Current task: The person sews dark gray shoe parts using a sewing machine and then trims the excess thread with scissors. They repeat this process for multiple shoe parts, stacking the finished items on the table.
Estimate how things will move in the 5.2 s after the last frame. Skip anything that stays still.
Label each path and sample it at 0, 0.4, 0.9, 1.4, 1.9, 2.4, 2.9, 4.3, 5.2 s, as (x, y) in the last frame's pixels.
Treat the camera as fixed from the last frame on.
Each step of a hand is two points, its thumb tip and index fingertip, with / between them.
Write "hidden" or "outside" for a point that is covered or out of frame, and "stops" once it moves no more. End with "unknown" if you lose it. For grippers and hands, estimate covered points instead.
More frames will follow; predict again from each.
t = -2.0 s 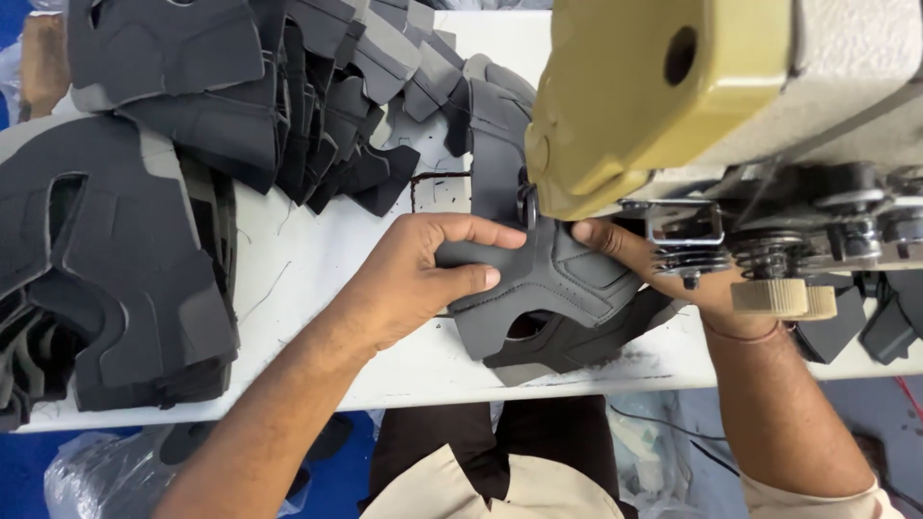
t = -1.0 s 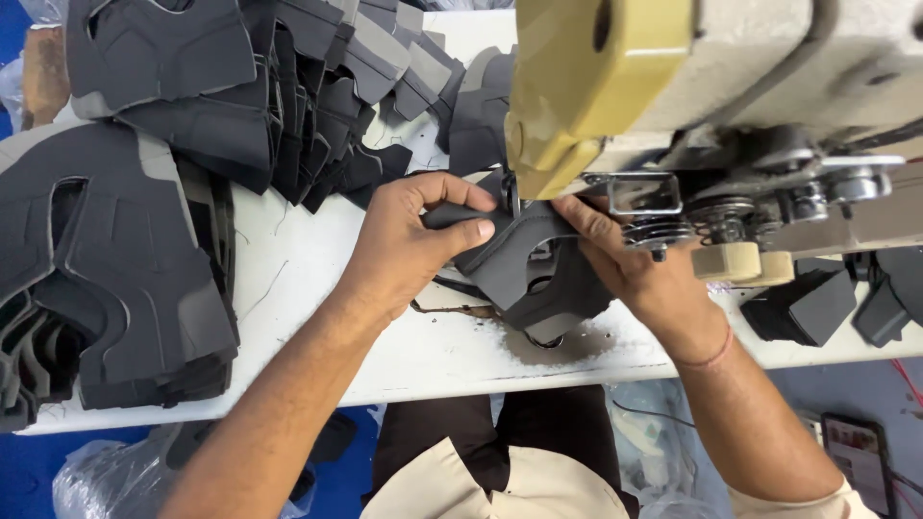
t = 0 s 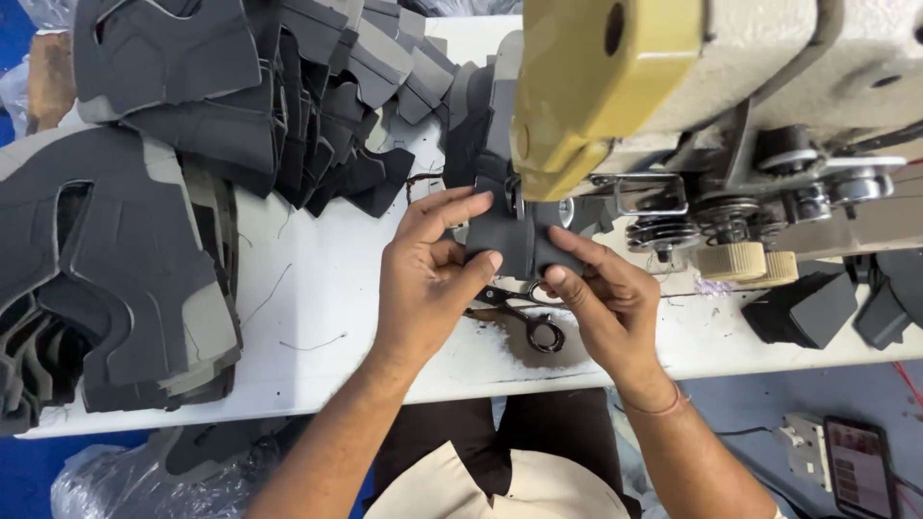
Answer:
black scissors: (512, 304) (512, 304) (512, 304) (487, 355) (431, 239) (477, 310) (501, 325) (468, 308) (468, 308)
dark gray shoe upper: (464, 123) (464, 123) (464, 123) (423, 105) (415, 109) outside (144, 73) stops
dark gray shoe upper: (505, 187) (498, 156) (466, 135) stops
small dark fabric piece: hidden hidden hidden hidden hidden hidden hidden (864, 299) (462, 360)
left hand: (496, 260)/(487, 197) (497, 224)/(490, 161) (443, 208)/(415, 153) (434, 156)/(430, 130) (426, 171)/(424, 138) outside (221, 199)/(209, 162) unknown
right hand: (556, 275)/(556, 233) (560, 239)/(559, 208) (558, 297)/(570, 280) (523, 402)/(532, 389) (417, 284)/(441, 282) (470, 376)/(486, 345) (532, 369)/(540, 331) (845, 294)/(863, 270) (493, 344)/(490, 317)

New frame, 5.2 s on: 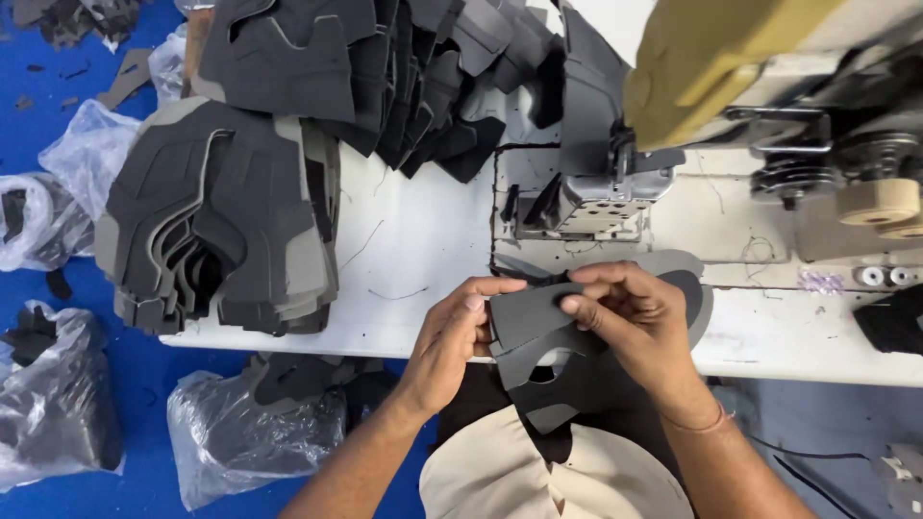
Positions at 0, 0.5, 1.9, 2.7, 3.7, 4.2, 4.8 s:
dark gray shoe upper: (598, 346) (598, 346) (612, 365) (639, 269) (621, 231) (630, 226) (616, 191)
small dark fabric piece: (545, 314) (542, 329) (562, 355) hidden hidden hidden hidden
left hand: (480, 299)/(518, 287) (520, 331)/(531, 302) (555, 350)/(572, 341) (579, 251)/(607, 221) (592, 202)/(600, 182) (594, 188)/(595, 174) (607, 206)/(600, 185)
right hand: (575, 305)/(575, 278) (561, 317)/(582, 271) (591, 339)/(597, 323) (676, 223)/(675, 210) (652, 254)/(646, 206) (678, 206)/(660, 173) (689, 162)/(675, 151)

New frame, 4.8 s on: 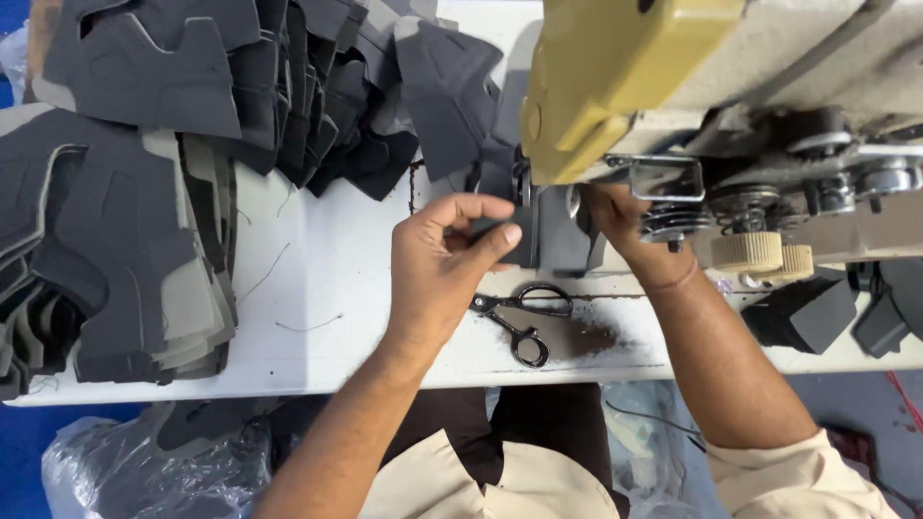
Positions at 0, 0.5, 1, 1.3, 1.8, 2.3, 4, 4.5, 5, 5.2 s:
black scissors: (502, 308) (502, 308) (502, 308) (496, 310) (477, 323) (435, 218) (470, 307) stops
dark gray shoe upper: (450, 94) (450, 94) (450, 94) (450, 94) outside (158, 41) (135, 55) stops
dark gray shoe upper: (526, 216) (515, 172) (503, 132) (469, 125) stops
dark gray shoe upper: hidden hidden hidden hidden hidden hidden hidden (525, 345) (526, 357) (516, 389)
small dark fabric piece: hidden hidden hidden hidden hidden hidden hidden (844, 304) (803, 315) (505, 337)
left hand: (516, 234)/(508, 213) (508, 241)/(510, 160) (510, 190)/(504, 114) (445, 144)/(405, 75) (397, 65)/outside (372, 129)/(341, 73) unknown
right hand: (595, 184)/(581, 174) (558, 261)/(565, 217) (565, 209)/(563, 207) (549, 317)/(558, 295) (509, 389)/(509, 367) (431, 275)/(444, 276) (741, 333)/(753, 319) (854, 310)/(870, 298) (751, 337)/(769, 310) (559, 338)/(565, 306)

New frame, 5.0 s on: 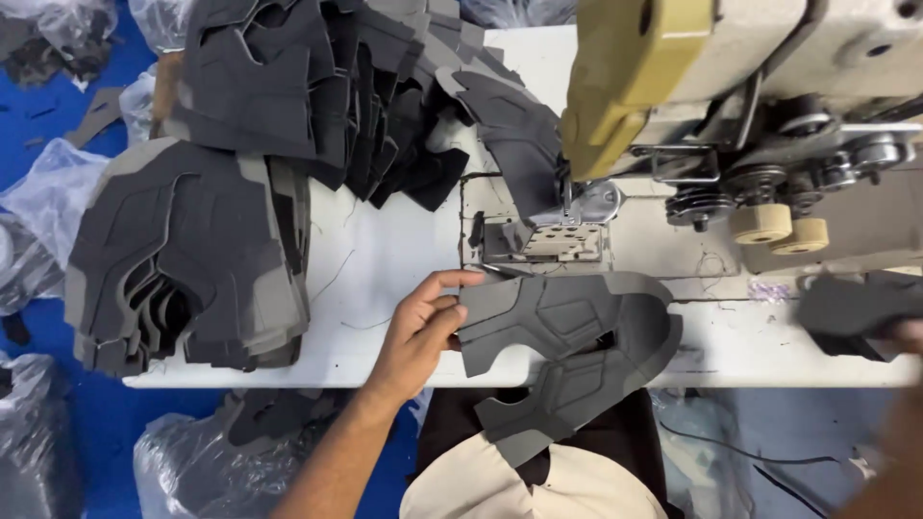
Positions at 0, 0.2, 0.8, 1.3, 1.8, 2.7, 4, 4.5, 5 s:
dark gray shoe upper: (570, 346) (558, 373) (571, 358) (565, 372) (572, 362) (563, 243) (567, 230) (556, 211) (551, 177)
small dark fabric piece: (854, 306) (549, 328) (518, 342) (518, 357) hidden hidden hidden hidden hidden
left hand: (462, 311)/(480, 283) (461, 313)/(488, 295) (491, 344)/(497, 313) (500, 350)/(509, 330) (521, 358)/(546, 331) (537, 246)/(554, 221) (545, 231)/(541, 217) (556, 232)/(548, 215) (548, 239)/(541, 190)
right hand: (799, 330)/(818, 302) (602, 329)/(607, 299) (541, 329)/(550, 282) (551, 343)/(556, 326) (599, 338)/(598, 312) (603, 202)/(625, 140) (625, 210)/(602, 183) (630, 189)/(619, 182) (594, 258)/(598, 219)

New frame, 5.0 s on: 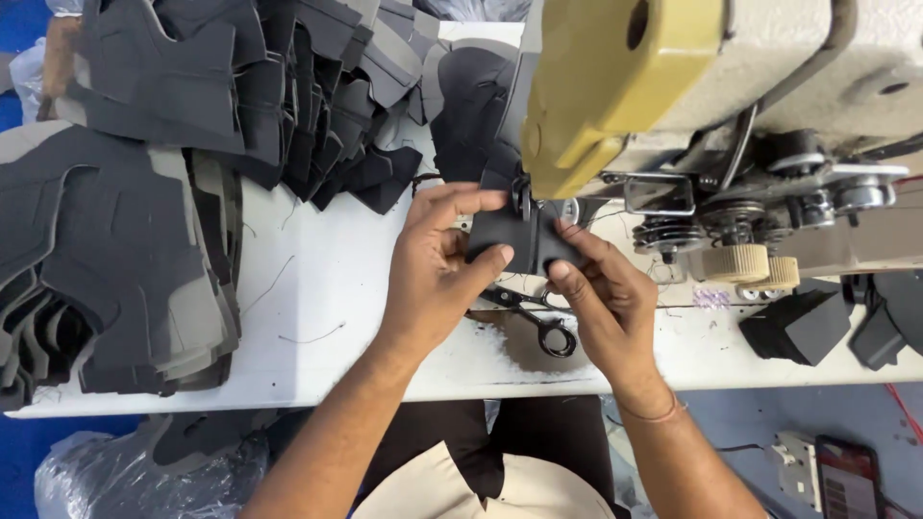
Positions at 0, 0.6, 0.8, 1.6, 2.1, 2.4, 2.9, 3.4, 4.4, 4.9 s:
black scissors: (519, 306) (519, 306) (519, 306) (512, 311) (504, 343) (431, 245) (440, 253) (503, 334) (495, 316) (512, 309)
dark gray shoe upper: (467, 108) (467, 108) (467, 108) (467, 108) (420, 108) (411, 105) (430, 98) outside (157, 71) (157, 71)
dark gray shoe upper: (516, 195) (513, 168) (508, 152) (494, 132) stops
dark gray shoe upper: hidden hidden hidden (93, 252) (93, 252) (93, 252) (93, 252) (93, 252) (95, 253) outside
left hand: (508, 251)/(501, 200) (508, 241)/(513, 177) (508, 241)/(512, 168) (433, 221)/(405, 161) (438, 159)/(434, 138) (432, 162)/(428, 142) (427, 140)/(422, 124) outside (17, 309)/outside outside
right hand: (556, 271)/(560, 230) (563, 254)/(568, 213) (563, 251)/(569, 214) (566, 346)/(568, 314) (509, 393)/(524, 370) (422, 291)/(443, 275) (444, 303)/(446, 305) (516, 398)/(537, 363) (557, 330)/(557, 313) (565, 325)/(565, 308)

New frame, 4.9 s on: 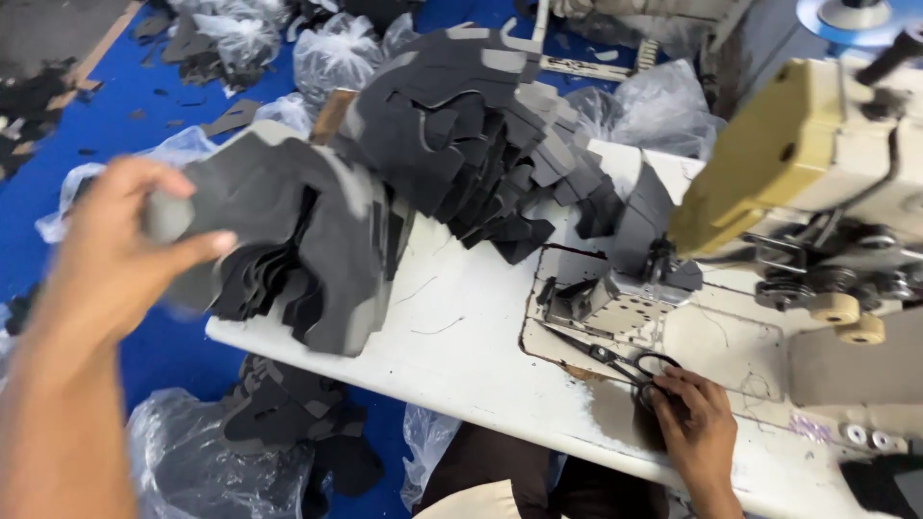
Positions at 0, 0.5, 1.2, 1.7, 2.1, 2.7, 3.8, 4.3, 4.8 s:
dark gray shoe upper: (274, 223) (550, 434) (610, 427) (605, 441) (603, 440) (596, 447) (635, 412) (645, 359) (633, 350)
small dark fabric piece: hidden hidden hidden (580, 374) (581, 380) (582, 403) hidden hidden hidden
left hand: (228, 244)/(185, 196) (460, 389)/(459, 337) (542, 358)/(561, 330) (533, 343)/(562, 341) (558, 368)/(568, 347) (559, 397)/(568, 373) (603, 361)/(632, 348) (617, 302)/(638, 288) (620, 300)/(630, 286)
right hand: (655, 395)/(658, 380) outside unknown

